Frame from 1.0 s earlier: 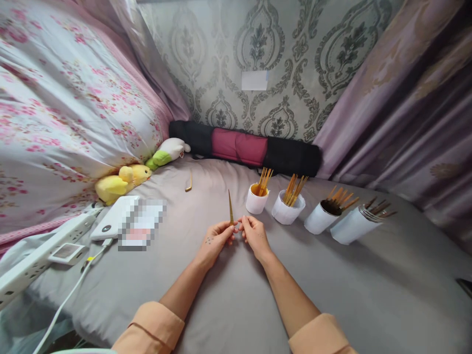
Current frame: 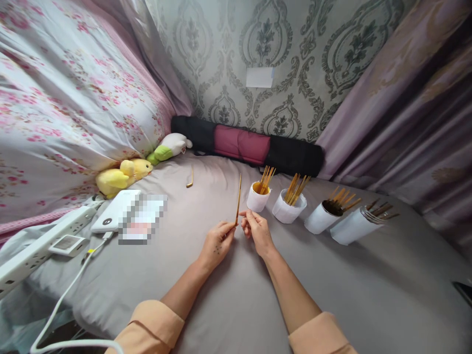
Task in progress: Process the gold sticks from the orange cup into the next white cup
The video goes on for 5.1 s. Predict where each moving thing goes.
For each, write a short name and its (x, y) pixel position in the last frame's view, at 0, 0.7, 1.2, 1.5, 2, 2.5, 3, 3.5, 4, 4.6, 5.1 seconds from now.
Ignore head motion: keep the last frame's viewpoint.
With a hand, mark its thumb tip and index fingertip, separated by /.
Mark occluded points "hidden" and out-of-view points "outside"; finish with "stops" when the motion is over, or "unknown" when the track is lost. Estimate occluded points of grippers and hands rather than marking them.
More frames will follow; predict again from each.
thin gold stick: (239, 201) (246, 206) (248, 206) (248, 207) (247, 208) (248, 207) (248, 208) (249, 208) (250, 208) (253, 208) (256, 213)
left hand: (236, 230)/(242, 226) (235, 234)/(243, 228) (235, 233)/(243, 229) (235, 233)/(242, 230) (239, 234)/(243, 230) (240, 232)/(244, 229) (237, 231)/(241, 227) (236, 235)/(240, 226) (237, 236)/(241, 226) (239, 237)/(243, 229) (241, 239)/(245, 232)
right hand: (249, 211)/(240, 215) (251, 208)/(242, 213) (247, 211)/(242, 214) (246, 211)/(242, 214) (247, 212)/(242, 214) (246, 212)/(242, 214) (248, 212)/(242, 213) (249, 212)/(243, 213) (250, 212)/(245, 214) (251, 213)/(246, 216) (263, 207)/(255, 209)

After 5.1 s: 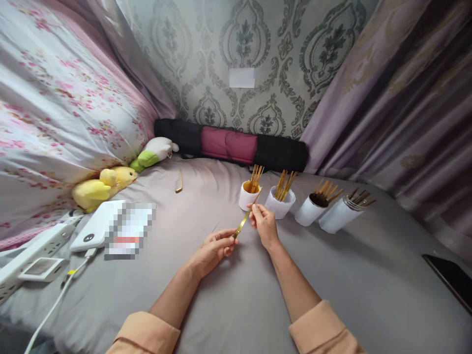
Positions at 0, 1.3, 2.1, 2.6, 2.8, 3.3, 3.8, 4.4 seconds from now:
thin gold stick: (249, 212) (257, 214) (253, 212) (263, 201) (269, 194) (280, 174) (264, 172) (255, 175)
left hand: (236, 239)/(238, 232) (236, 241)/(239, 234) (234, 238)/(235, 235) (229, 231)/(232, 229) stops
right hand: (254, 205)/(247, 208) (278, 193)/(273, 196) (273, 188)/(270, 192) (287, 174)/(285, 180) (297, 167)/(294, 173) (307, 151)/(301, 158) (282, 149)/(278, 154) (258, 156)/(254, 161)

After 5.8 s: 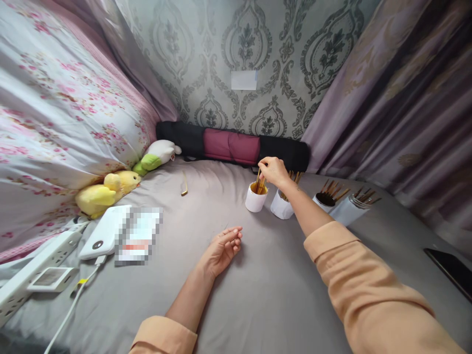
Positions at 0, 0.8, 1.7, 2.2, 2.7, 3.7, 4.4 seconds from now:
left hand: (239, 232)/(241, 229) (239, 232)/(240, 229) (239, 231)/(240, 228) (239, 231)/(240, 229) (238, 232)/(240, 229) (241, 230)/(241, 228) (226, 211)/(223, 210)
right hand: (260, 165)/(257, 167) (260, 165)/(256, 165) (270, 160)/(267, 162) (280, 166)/(277, 168) (269, 193)/(265, 196) (250, 216)/(246, 224) (250, 216)/(245, 225)

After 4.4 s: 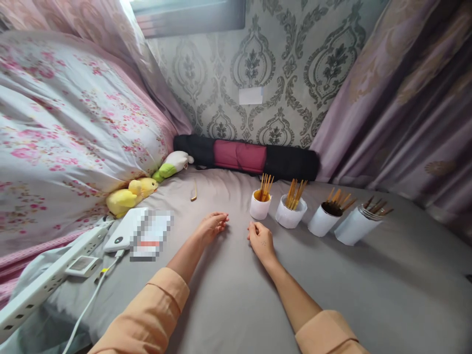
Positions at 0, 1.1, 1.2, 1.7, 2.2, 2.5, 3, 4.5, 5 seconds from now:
left hand: (229, 216)/(226, 216) (200, 200)/(199, 200) (198, 200)/(198, 200) stops

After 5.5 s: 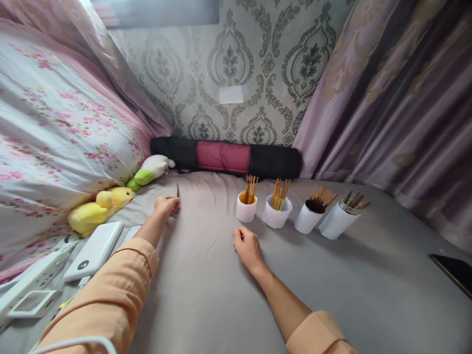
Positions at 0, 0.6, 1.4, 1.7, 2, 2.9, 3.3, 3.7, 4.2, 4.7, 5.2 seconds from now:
thin gold stick: (178, 195) (181, 195) (188, 203) (193, 207) (198, 210) (214, 216) (220, 214) (228, 212) (238, 216) (240, 221) (241, 221)
left hand: (180, 200)/(179, 201) (187, 201)/(187, 200) (197, 212)/(197, 208) (202, 215)/(203, 211) (210, 221)/(212, 217) (226, 238)/(230, 234) (226, 242)/(232, 236) (225, 245)/(233, 239) stops
right hand: (236, 230)/(233, 238) (236, 229)/(233, 238) (236, 229)/(233, 238) (236, 229)/(233, 238) (236, 229)/(233, 237) (236, 227)/(233, 231) (237, 227)/(232, 229) (238, 225)/(232, 228) stops

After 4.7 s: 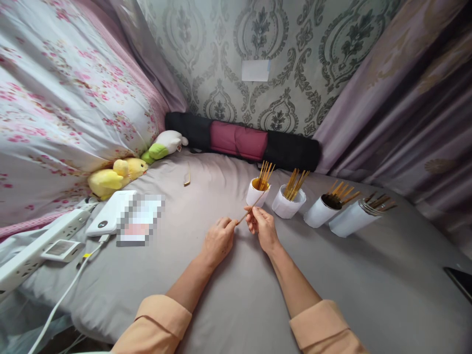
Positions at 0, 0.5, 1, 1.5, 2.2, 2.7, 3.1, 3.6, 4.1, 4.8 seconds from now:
thin gold stick: (252, 206) (253, 206) (253, 206) (253, 208) (256, 206) (256, 208) (256, 210) (258, 211) (261, 210) (263, 211)
left hand: (232, 229)/(241, 224) (234, 228)/(240, 223) (235, 226)/(240, 224) (239, 226)/(239, 220) (240, 227)/(243, 223) (242, 232)/(245, 226) (244, 235)/(247, 229) stops
right hand: (255, 208)/(246, 210) (253, 209)/(246, 210) (253, 208)/(247, 210) (253, 208)/(247, 210) (255, 209)/(249, 210) (256, 209)/(250, 211) (258, 210)/(251, 213) (260, 209)/(254, 212) (273, 197)/(266, 201) (284, 187)/(280, 192)

